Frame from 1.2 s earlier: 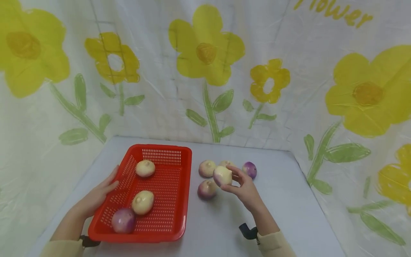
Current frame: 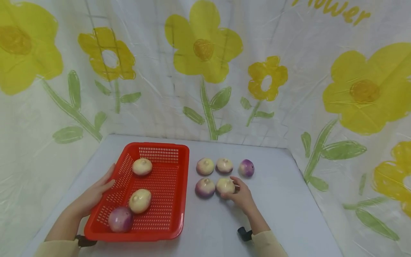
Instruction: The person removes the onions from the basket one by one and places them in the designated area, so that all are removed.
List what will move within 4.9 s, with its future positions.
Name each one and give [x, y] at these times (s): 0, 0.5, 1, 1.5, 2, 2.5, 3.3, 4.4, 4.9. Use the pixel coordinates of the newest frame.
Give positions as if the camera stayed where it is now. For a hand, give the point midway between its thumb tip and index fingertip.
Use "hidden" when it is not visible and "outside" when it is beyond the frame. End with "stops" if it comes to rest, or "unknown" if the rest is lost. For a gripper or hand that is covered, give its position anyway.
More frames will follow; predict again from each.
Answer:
pale yellow onion: [140, 201] [140, 201] [140, 201] [140, 201] [140, 201] [140, 201] [138, 189] [184, 163] [218, 164]
right hand: [223, 186] [226, 173] [198, 163] [158, 163] [136, 173] [135, 187] [135, 181] [186, 157] [220, 159]

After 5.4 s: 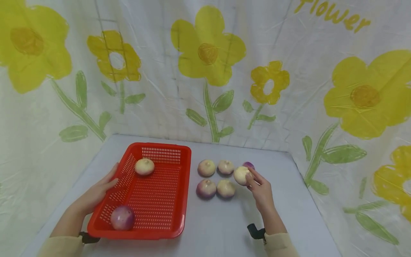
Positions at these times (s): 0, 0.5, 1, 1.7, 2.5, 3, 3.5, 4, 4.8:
pale yellow onion: [243, 176] [247, 185] [249, 187] stops
right hand: [245, 171] [250, 181] [252, 182] [258, 170] [217, 145] [182, 139] [157, 148] [144, 159] [138, 167]

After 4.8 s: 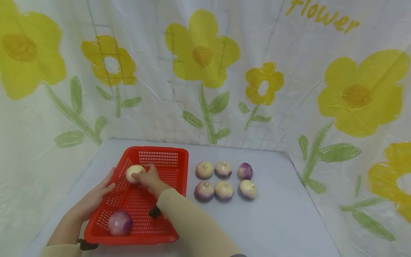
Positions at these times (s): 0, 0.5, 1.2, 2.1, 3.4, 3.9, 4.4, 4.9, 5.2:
round cream onion: [136, 174] [140, 169] [167, 158] [202, 193] [205, 211] stops
right hand: [135, 170] [137, 164] [165, 154] [200, 190] [205, 208] [202, 193] [169, 174] [137, 167] [125, 185]

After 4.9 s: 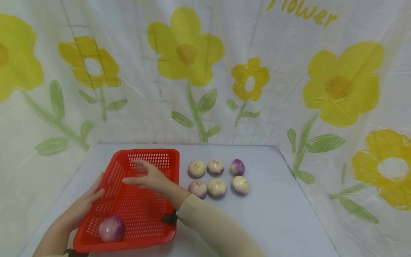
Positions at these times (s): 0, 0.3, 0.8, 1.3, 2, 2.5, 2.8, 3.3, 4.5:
large purple and white onion: [112, 229] [112, 229] [112, 229] [110, 231] [120, 212] [146, 184] [170, 183] [206, 180] [218, 207]
right hand: [126, 171] [115, 189] [101, 214] [102, 225] [113, 208] [144, 178] [166, 180] [204, 179] [214, 207]

